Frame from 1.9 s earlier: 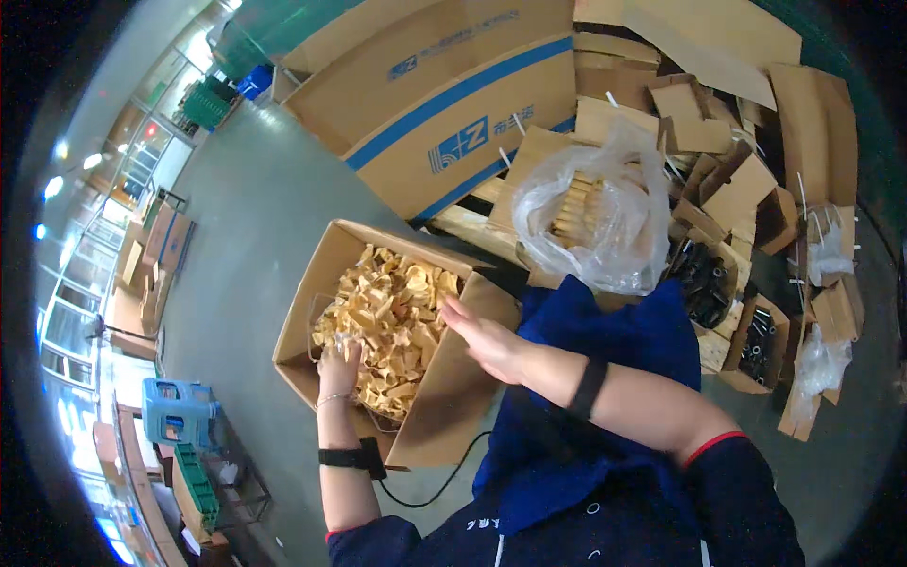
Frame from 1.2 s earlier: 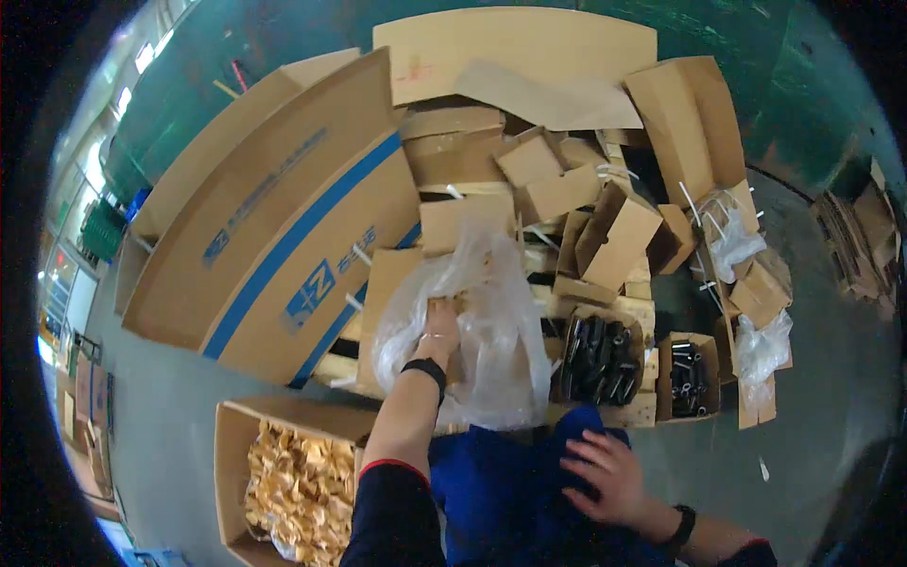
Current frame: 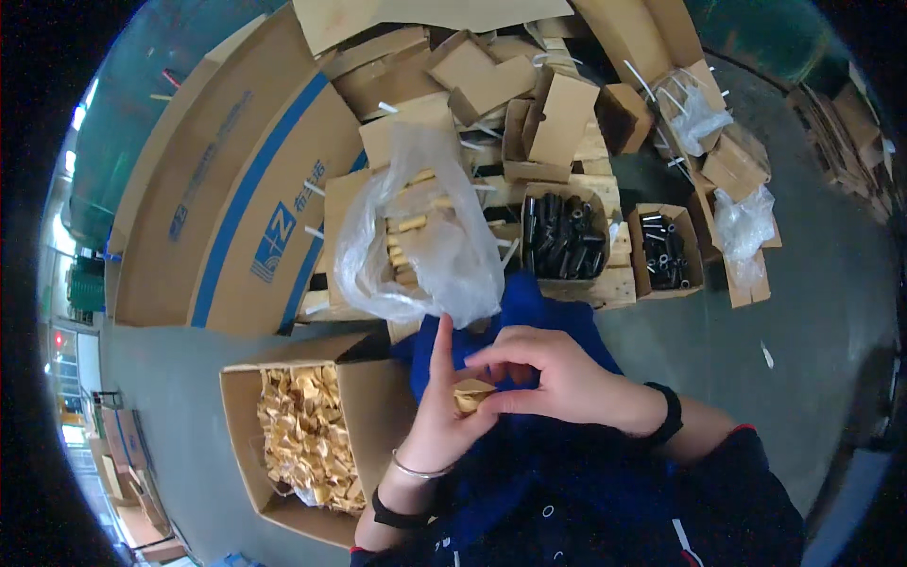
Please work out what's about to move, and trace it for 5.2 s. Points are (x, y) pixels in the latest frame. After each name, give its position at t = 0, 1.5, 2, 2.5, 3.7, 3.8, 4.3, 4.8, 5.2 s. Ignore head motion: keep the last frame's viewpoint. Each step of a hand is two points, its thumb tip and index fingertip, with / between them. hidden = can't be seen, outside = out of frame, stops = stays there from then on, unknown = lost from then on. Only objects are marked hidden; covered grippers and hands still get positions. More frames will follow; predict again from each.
black metal sleeve: hidden (516, 458) hidden hidden (529, 418) (543, 413) (676, 272) hidden hidden
brown paper wrapper: (473, 395) (516, 451) (530, 411) (539, 413) (525, 415) (539, 411) (426, 367) (361, 402) hidden
left hand: (500, 404)/(442, 320) (505, 445)/(497, 435) (504, 410)/(505, 410) (519, 415)/(520, 423) (504, 408)/(521, 421) (514, 410)/(534, 419) (391, 381)/(409, 392) (351, 429)/(369, 435) (311, 492)/(289, 483)
right hand: (490, 408)/(473, 366) (527, 481)/(521, 448) (539, 438)/(557, 413) (538, 440)/(555, 405) (555, 441)/(556, 418) (570, 433)/(573, 413) (680, 264)/(685, 272) (522, 309)/(506, 317) (292, 422)/(315, 401)

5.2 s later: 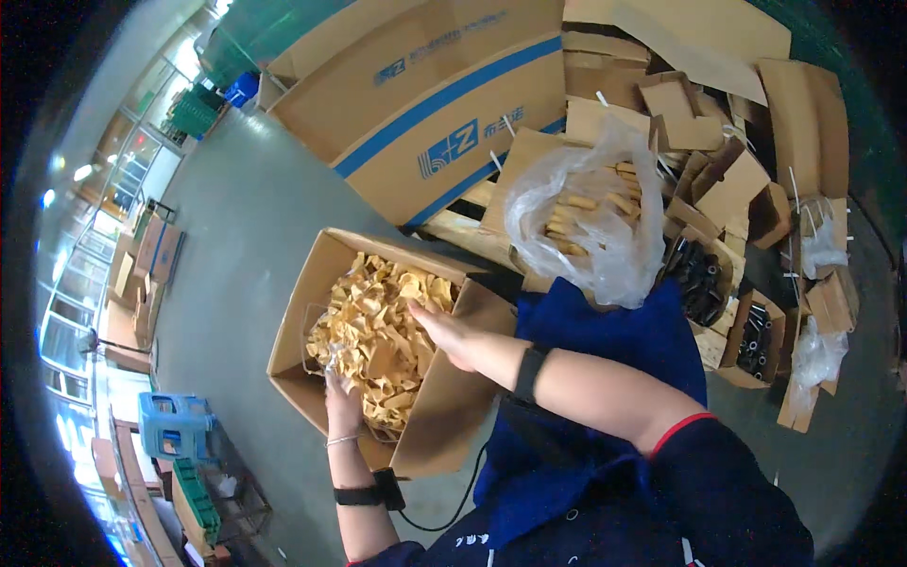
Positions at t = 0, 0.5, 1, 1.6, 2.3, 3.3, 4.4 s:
brown paper wrapper: hidden hidden hidden (658, 378) (675, 370) (688, 404) (679, 390)
left hand: (352, 384)/(334, 365) (587, 218)/(593, 210) (610, 214)/(604, 198) (652, 321)/(686, 338) (657, 373)/(666, 359) (678, 377)/(670, 370) (666, 385)/(656, 396)
right hand: (401, 305)/(424, 301) (639, 359)/(644, 333) (636, 361)/(640, 339) (690, 372)/(691, 343) (684, 378)/(687, 369) (694, 383)/(675, 367) (677, 403)/(688, 389)

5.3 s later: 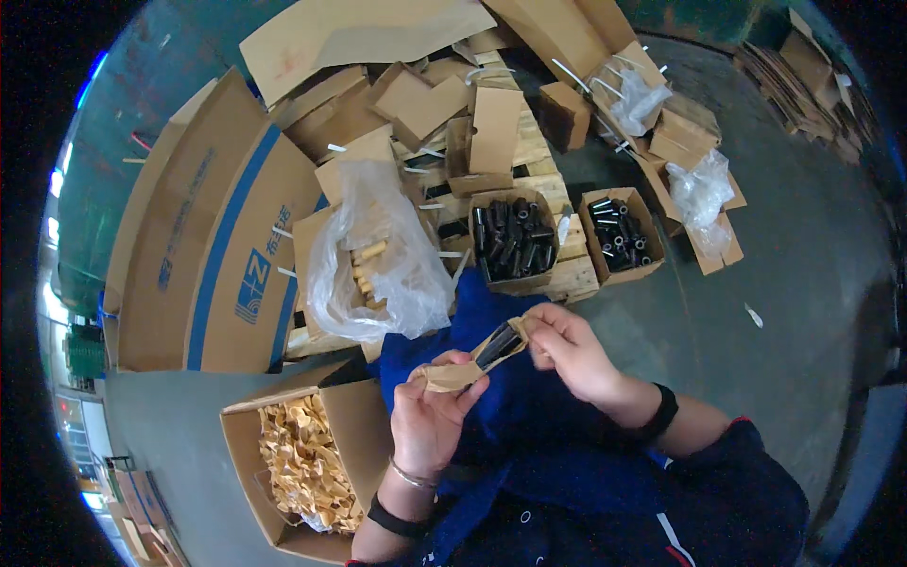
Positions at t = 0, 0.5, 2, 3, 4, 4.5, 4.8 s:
black metal sleeve: (496, 346) (504, 347) (498, 357) (579, 225) hidden hidden hidden
brown paper wrapper: (462, 371) (458, 369) (484, 374) hidden hidden hidden hidden
left hand: (414, 375)/(446, 363) (415, 368)/(439, 362) (496, 375)/(497, 373) (296, 482)/(301, 484) (339, 311)/(337, 302) (381, 265)/(370, 254) (326, 288)/(342, 277)
right hand: (529, 327)/(528, 332) (524, 352)/(526, 343) (524, 350)/(523, 363) (583, 222)/(576, 220) (451, 385)/(435, 357) (479, 366)/(467, 343) (464, 354)/(453, 329)

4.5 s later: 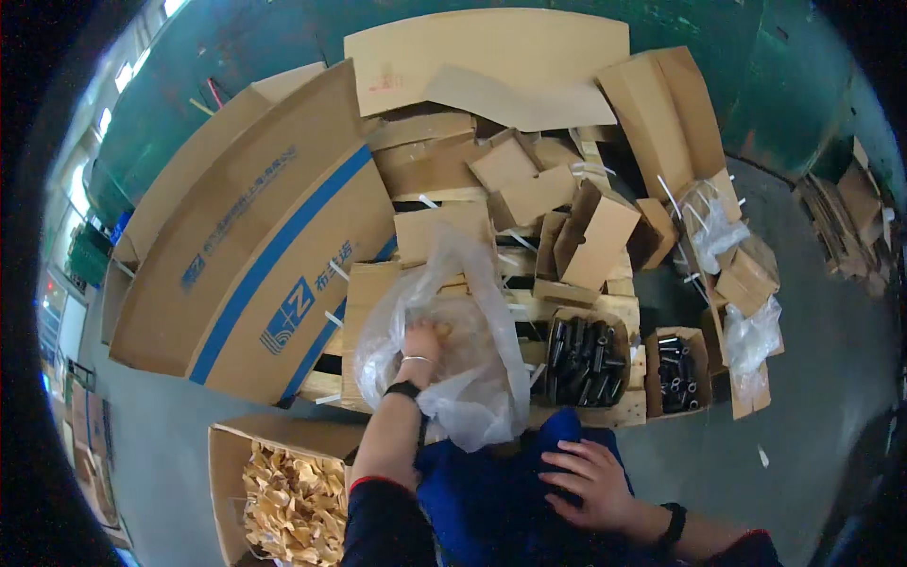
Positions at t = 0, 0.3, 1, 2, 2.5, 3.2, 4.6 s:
black metal sleeve: hidden hidden hidden (636, 477) (596, 525) (577, 507) (589, 548)
brown paper wrapper: hidden (413, 383) (556, 538) (620, 479) (590, 530) (569, 509) (577, 552)
left hand: (439, 338)/(431, 321) (409, 381)/(424, 369) (550, 546)/(538, 516) (504, 526)/(502, 532) (594, 547)/(595, 514) (565, 523)/(562, 521) (564, 510)/(576, 543)
right hand: (550, 499)/(546, 476) (549, 493)/(548, 469) (567, 533)/(570, 532) (661, 476)/(648, 478) (626, 510)/(611, 508) (593, 506)/(586, 508) (614, 546)/(626, 535)

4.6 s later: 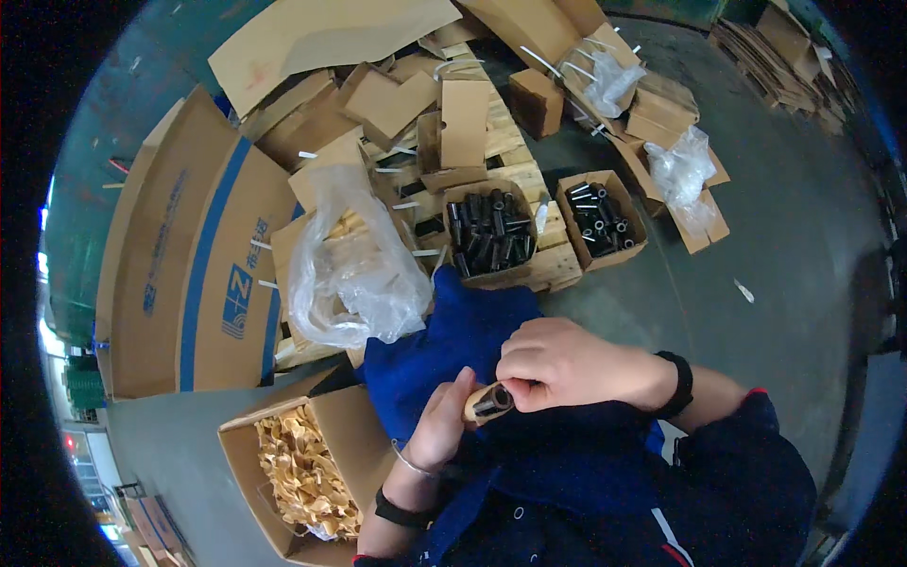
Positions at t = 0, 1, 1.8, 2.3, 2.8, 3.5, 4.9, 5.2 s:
clear plastic bag: (354, 269) (354, 269) (354, 269) (354, 269) (361, 275) (352, 291) (345, 278) (345, 278)
black metal sleeve: (495, 401) (485, 368) (616, 216) (626, 234) hidden hidden hidden hidden
brown paper wrapper: (482, 407) (472, 396) (226, 479) hidden hidden hidden hidden hidden
brown paper wrapper: hidden hidden hidden hidden hidden hidden (409, 375) (456, 400)
left hand: (459, 365)/(494, 402) (488, 386)/(498, 367) (233, 490)/(219, 464) (271, 434)/(256, 420) (368, 290)/(364, 287) (239, 402)/(233, 401) (389, 373)/(443, 379) (449, 412)/(460, 371)
right hand: (509, 391)/(518, 376) (503, 375)/(503, 361) (637, 216)/(635, 220) (627, 229)/(635, 231) (582, 273)/(581, 268) (470, 286)/(463, 271) (430, 361)/(410, 337) (463, 382)/(462, 380)

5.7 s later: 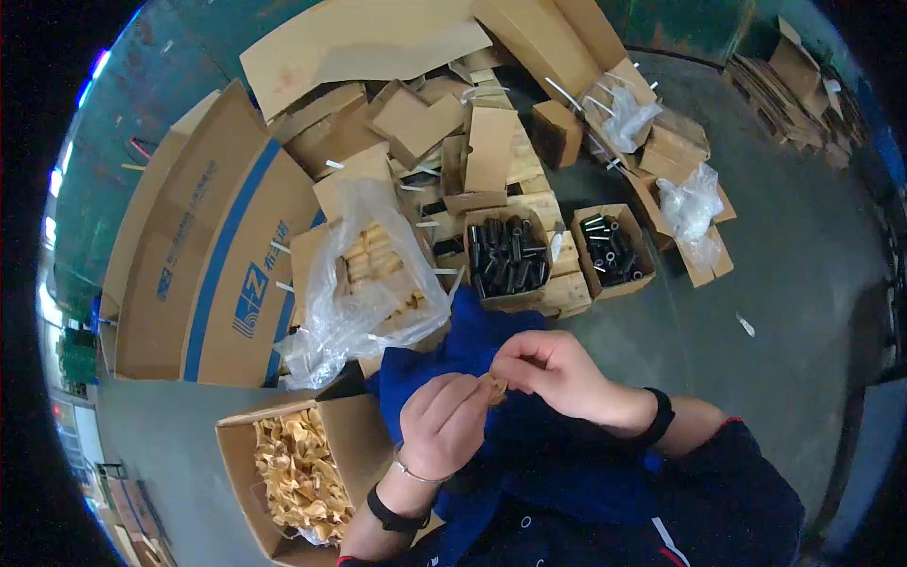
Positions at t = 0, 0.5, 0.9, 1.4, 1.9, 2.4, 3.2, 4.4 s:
black metal sleeve: hidden (463, 412) hidden hidden hidden (415, 381) (590, 258) hidden
brown paper wrapper: (493, 387) (475, 417) (493, 389) (494, 389) (493, 389) (426, 383) (357, 389) hidden
left hand: (484, 391)/(483, 391) (441, 403)/(435, 397) (481, 395)/(466, 392) (469, 393)/(472, 394) (474, 391)/(475, 403) (372, 392)/(394, 372) (318, 393)/(338, 386) (288, 515)/(254, 518)
right hand: (497, 368)/(497, 373) (513, 361)/(494, 359) (498, 412)/(510, 387) (503, 412)/(502, 384) (492, 399)/(500, 379) (599, 275)/(591, 281) (604, 266)/(609, 261) (297, 431)/(302, 419)

